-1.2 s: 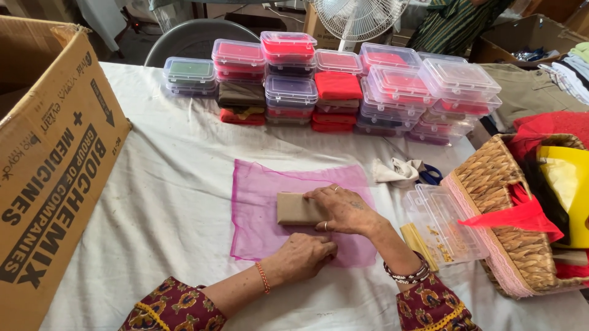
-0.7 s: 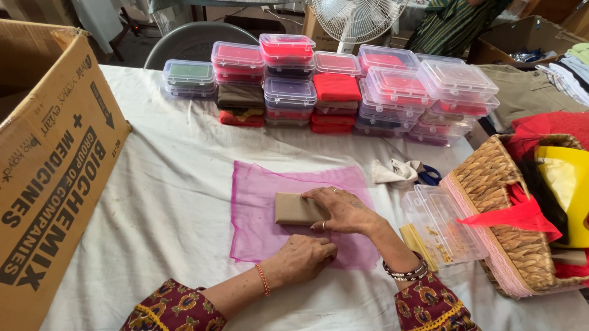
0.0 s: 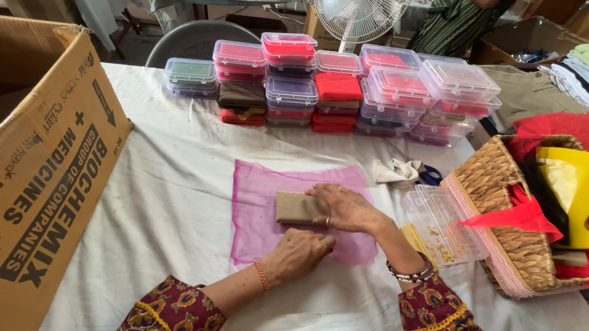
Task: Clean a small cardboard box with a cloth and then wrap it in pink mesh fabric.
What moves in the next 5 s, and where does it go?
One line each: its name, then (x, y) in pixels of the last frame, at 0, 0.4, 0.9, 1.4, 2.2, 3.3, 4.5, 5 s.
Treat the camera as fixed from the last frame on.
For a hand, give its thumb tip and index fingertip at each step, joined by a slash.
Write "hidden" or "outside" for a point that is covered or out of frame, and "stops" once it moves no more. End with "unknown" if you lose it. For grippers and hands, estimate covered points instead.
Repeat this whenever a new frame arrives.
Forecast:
pink mesh fabric: (302, 213) (297, 200) (300, 202) (300, 197) stops
left hand: (326, 250)/(323, 250) (316, 218)/(318, 214) (288, 226)/(297, 212) (258, 173)/(260, 163) (300, 223)/(298, 190) (248, 204)/(218, 208) (250, 168)/(248, 160) (308, 214)/(309, 205)
right hand: (317, 223)/(310, 192) (320, 222)/(319, 203) (339, 202)/(336, 199) (336, 197)/(335, 196) (311, 217)/(305, 195) (312, 211)/(308, 194) (312, 212)/(307, 194) (325, 189)/(321, 175)

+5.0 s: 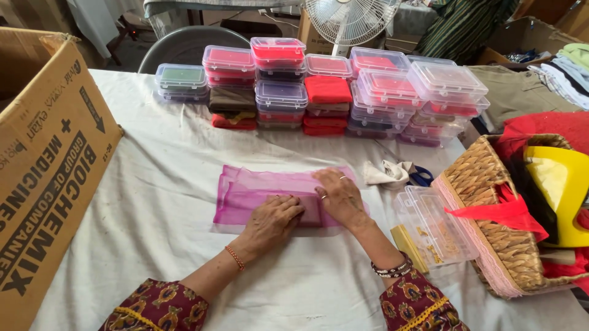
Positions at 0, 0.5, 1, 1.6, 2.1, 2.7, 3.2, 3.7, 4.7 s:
pink mesh fabric: (289, 198) (288, 197) (287, 197) (283, 199) (290, 207) (292, 208) stops
left hand: (299, 217)/(300, 208) (300, 220)/(302, 209) (298, 221)/(301, 209) (295, 220)/(299, 209) (294, 217)/(294, 201) (294, 216)/(285, 219) (290, 232)/(274, 196) (183, 209)/(189, 212) (234, 212)/(232, 203)
right hand: (316, 192)/(312, 178) (322, 187)/(328, 166) (309, 179)/(311, 160) (308, 189)/(308, 186) (320, 221)/(309, 216) (303, 215)/(303, 193) (298, 232)/(294, 204) stops

